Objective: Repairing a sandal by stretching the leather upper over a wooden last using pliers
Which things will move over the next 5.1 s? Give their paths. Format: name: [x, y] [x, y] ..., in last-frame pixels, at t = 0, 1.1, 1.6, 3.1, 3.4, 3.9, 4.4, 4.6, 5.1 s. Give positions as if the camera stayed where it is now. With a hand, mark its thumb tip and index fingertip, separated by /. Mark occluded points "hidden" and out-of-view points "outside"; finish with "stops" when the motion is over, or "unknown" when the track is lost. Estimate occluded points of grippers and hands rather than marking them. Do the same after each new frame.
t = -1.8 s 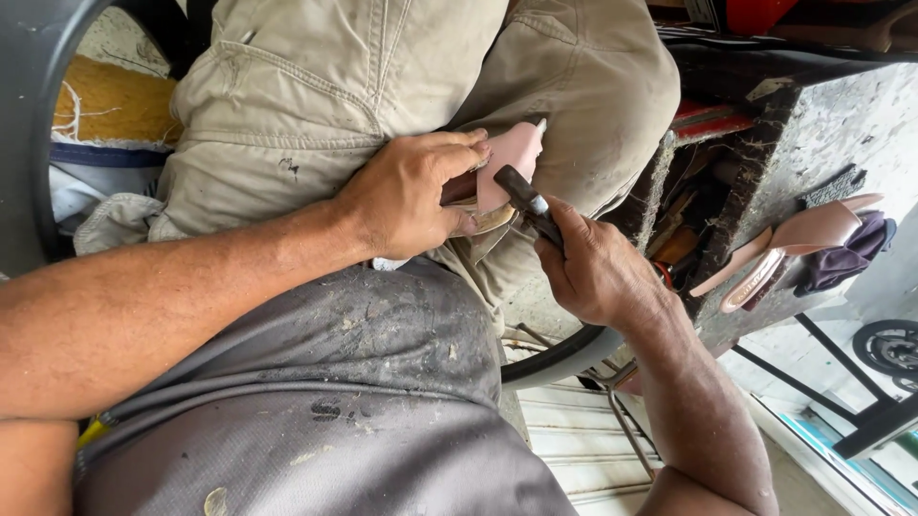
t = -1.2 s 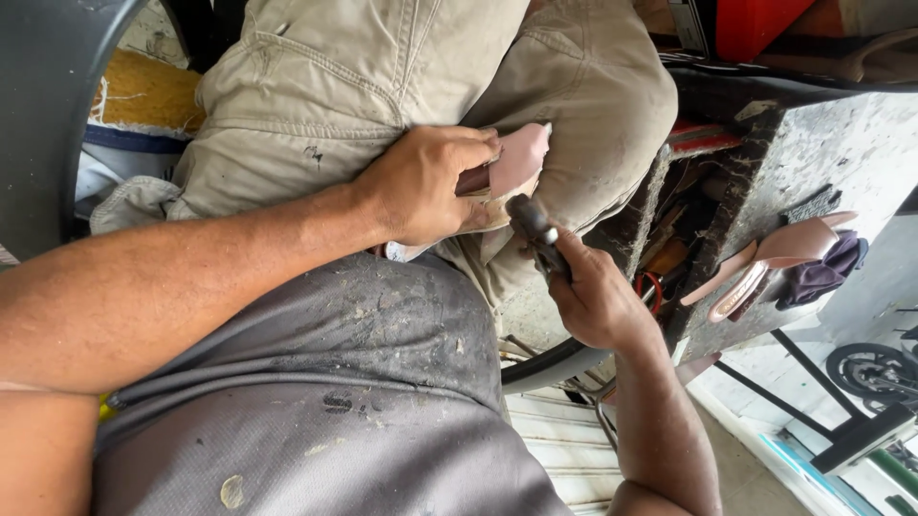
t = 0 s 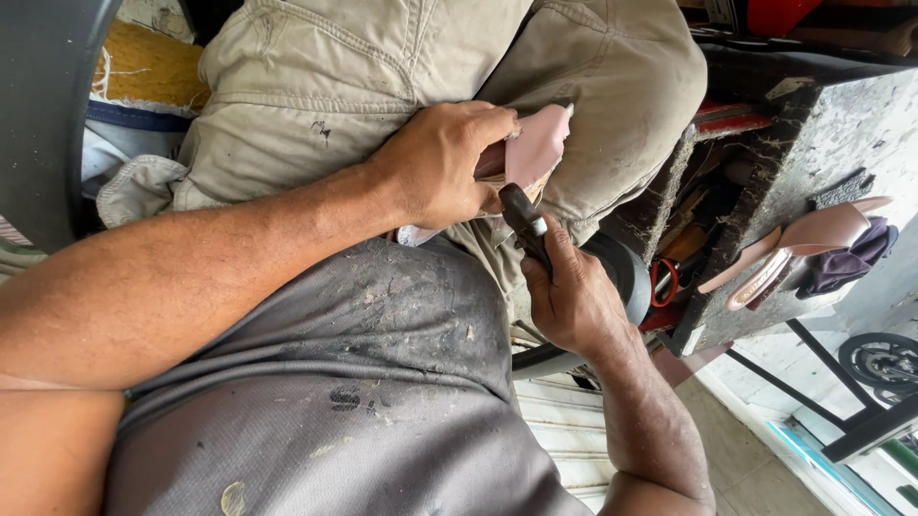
pink sandal on shoe last: [509, 161] [486, 186] [497, 175] [652, 267] [569, 382] [551, 393] [538, 377] [531, 346] [526, 360]
metal lasting pliers: [531, 229] [505, 234] [528, 277] hidden hidden [573, 442] [573, 442] hidden hidden
left hand: [507, 205]/[522, 140] [522, 212]/[535, 133] [512, 189]/[534, 105] [822, 312]/outside [577, 344]/[628, 271] [573, 363]/[626, 279] [525, 303]/[519, 239] [474, 272]/[475, 294] [462, 300]/[442, 317]
right hand: [526, 264]/[536, 212] [504, 274]/[509, 228] [525, 310]/[526, 264] [568, 424]/[538, 316] [547, 442]/[532, 328] [658, 392]/[706, 293] [653, 376]/[690, 284] [638, 347]/[682, 265] [629, 364]/[680, 284]

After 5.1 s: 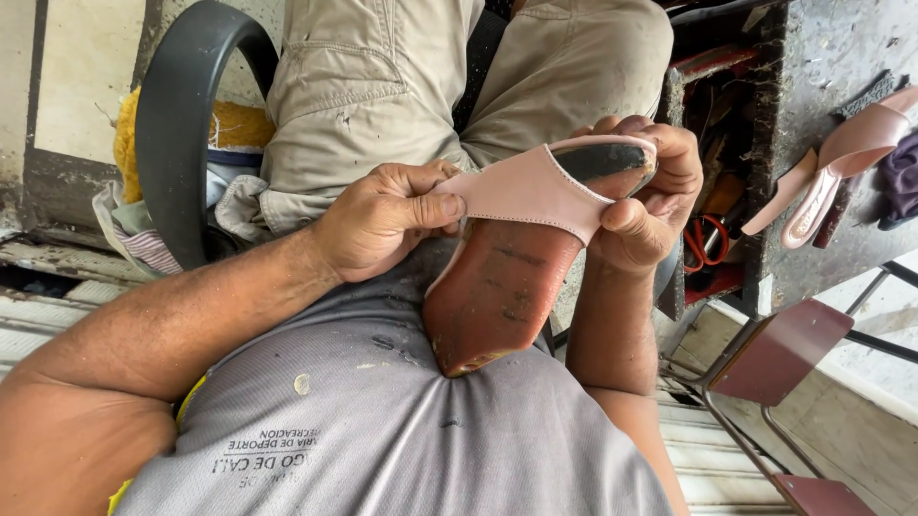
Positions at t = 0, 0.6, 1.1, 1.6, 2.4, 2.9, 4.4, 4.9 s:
pink sandal on shoe last: [524, 241] [522, 212] [565, 199] [506, 30] [525, 7] [523, 9] [530, 8] [535, 10]
metal lasting pliers: hidden hidden hidden [530, 235] [542, 75] [576, 113] [538, 63] [540, 73]
left hand: [462, 202]/[451, 221] [465, 188]/[445, 199] [474, 233]/[474, 64] [485, 78]/outside [504, 36]/outside [518, 34]/outside [518, 25]/outside [525, 25]/outside
right hand: [606, 217]/[638, 144] [604, 266]/[617, 182] [669, 263]/[605, 239] [546, 266]/[547, 220] [543, 142]/[529, 101] [570, 124]/[561, 81] [522, 101]/[542, 49] [526, 103]/[536, 58]

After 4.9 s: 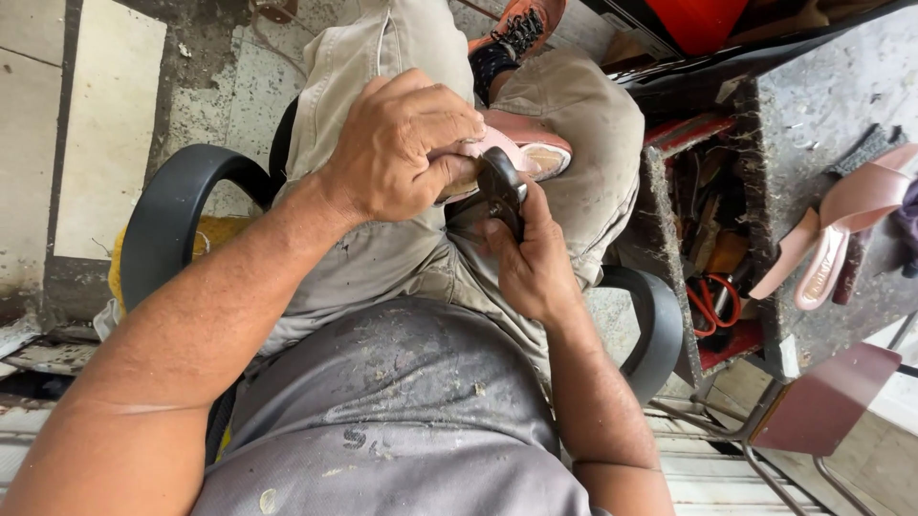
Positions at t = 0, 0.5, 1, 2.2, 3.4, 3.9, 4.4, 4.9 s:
pink sandal on shoe last: [488, 146] [496, 144] [494, 148] [507, 146] stops
metal lasting pliers: [503, 193] [499, 191] [504, 198] [533, 202] [528, 195] stops
left hand: [480, 159]/[482, 134] [470, 144]/[474, 121] [471, 170]/[468, 110] [464, 153]/[483, 131] [497, 144]/[485, 119] [491, 150]/[480, 115] [487, 152]/[480, 116] [492, 144]/[481, 112]
right hand: [493, 220]/[499, 176] [486, 212]/[501, 172] [498, 229]/[506, 214] [525, 230]/[527, 228] [521, 221]/[525, 220] [519, 222]/[512, 203] [519, 225]/[513, 202] [522, 224]/[524, 220]

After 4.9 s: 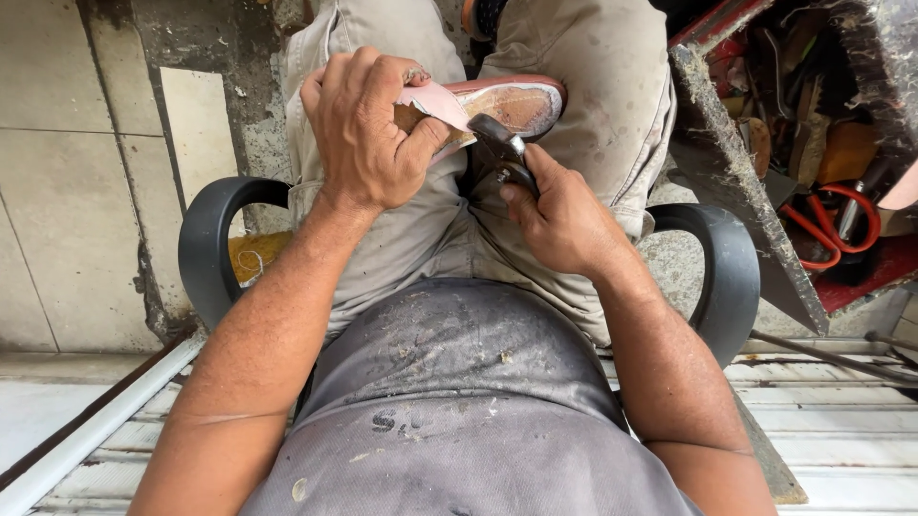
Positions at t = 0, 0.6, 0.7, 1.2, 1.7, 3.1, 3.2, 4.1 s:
pink sandal on shoe last: [462, 109] [466, 112] [468, 113] [444, 122] [413, 135] [444, 126] [453, 122] [433, 144]
metal lasting pliers: [506, 156] [498, 152] [516, 189] [501, 143] [459, 179] [450, 197] [450, 197] [458, 164]
left hand: [439, 117]/[417, 87] [458, 113]/[416, 93] [460, 117]/[414, 88] [405, 152]/[373, 50] [386, 157]/[367, 93] [436, 137]/[412, 140] [442, 146]/[414, 138] [416, 159]/[401, 122]
right hand: [511, 191]/[513, 186] [523, 207]/[516, 183] [524, 229]/[523, 205] [497, 195]/[494, 121] [481, 234]/[459, 152] [485, 236]/[465, 181] [485, 238]/[462, 186] [472, 202]/[475, 154]

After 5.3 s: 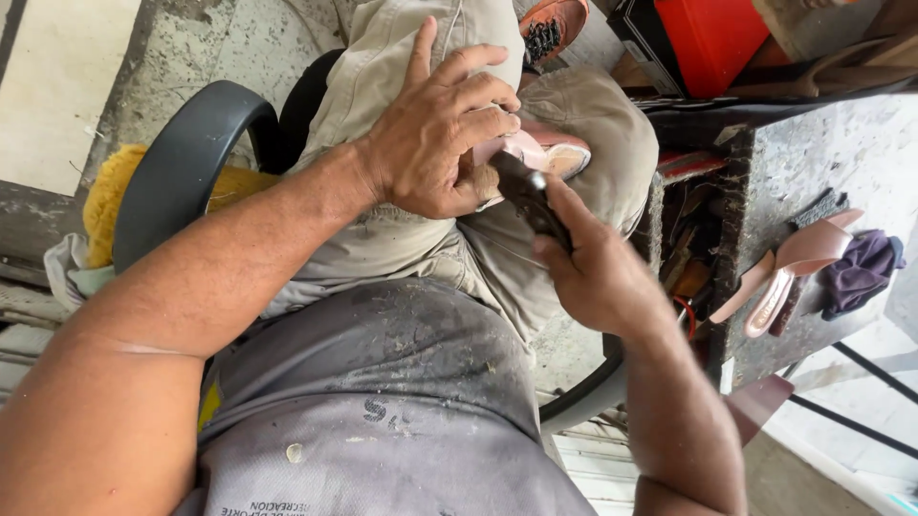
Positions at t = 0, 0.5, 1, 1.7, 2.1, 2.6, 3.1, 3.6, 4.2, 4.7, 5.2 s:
pink sandal on shoe last: [509, 152] [510, 154] [511, 160] [515, 162] [504, 170] [557, 195] [551, 184] [567, 193] [559, 194] [545, 193] [535, 214]
metal lasting pliers: [534, 204] [516, 193] [509, 238] [607, 227] [509, 166] [605, 294] [653, 244] [600, 242] [589, 240] [728, 269] [579, 250]
left hand: [489, 179]/[508, 136] [492, 181]/[505, 140] [502, 158]/[487, 145] [493, 169]/[486, 131] [479, 187]/[473, 79] [555, 177]/[562, 140] [532, 232]/[557, 114] [546, 254]/[586, 135] [540, 250]/[583, 143] [536, 244]/[584, 121] [523, 266]/[556, 162]
right hand: [542, 240]/[527, 182] [584, 254]/[529, 175] [498, 258]/[510, 214] [565, 258]/[620, 213] [522, 230]/[532, 171] [575, 322]/[643, 275] [607, 282]/[648, 245] [590, 281]/[591, 241] [601, 256]/[600, 228] [701, 298]/[734, 237] [581, 288]/[567, 251]

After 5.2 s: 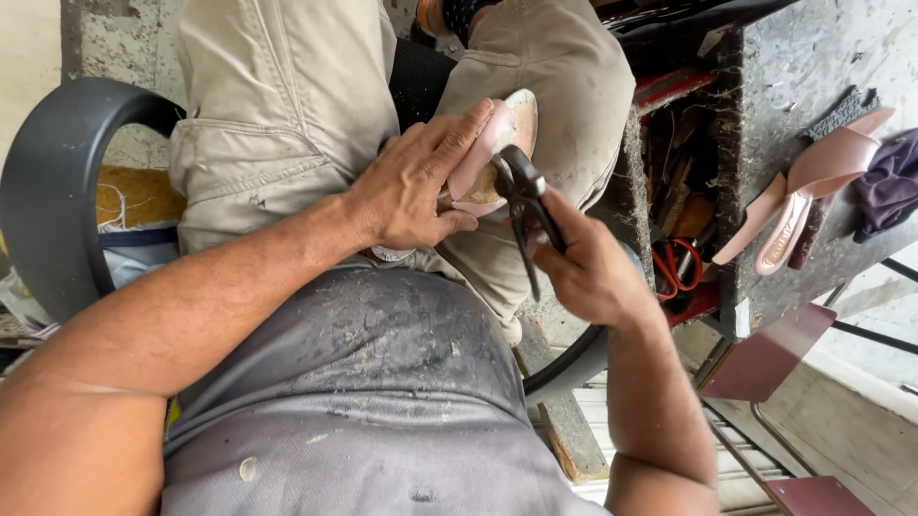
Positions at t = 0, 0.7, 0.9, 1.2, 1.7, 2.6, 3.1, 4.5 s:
pink sandal on shoe last: [473, 169] [476, 185] [466, 191] [459, 197] [455, 199] [456, 198] [489, 160] [490, 138]
metal lasting pliers: [526, 205] [523, 200] [525, 203] [520, 208] [527, 201] [555, 165] [597, 239] [559, 152]
left hand: [477, 230]/[481, 105] [483, 243]/[495, 122] [486, 221]/[488, 107] [494, 135]/[491, 161] [478, 146]/[495, 153] [493, 211]/[489, 120] [439, 242]/[512, 103] [454, 190]/[463, 143]
right hand: [533, 248]/[513, 207] [525, 230]/[526, 185] [531, 239]/[529, 189] [544, 245]/[525, 201] [541, 220]/[526, 185] [541, 218]/[551, 141] [569, 295]/[632, 218] [538, 231]/[575, 164]

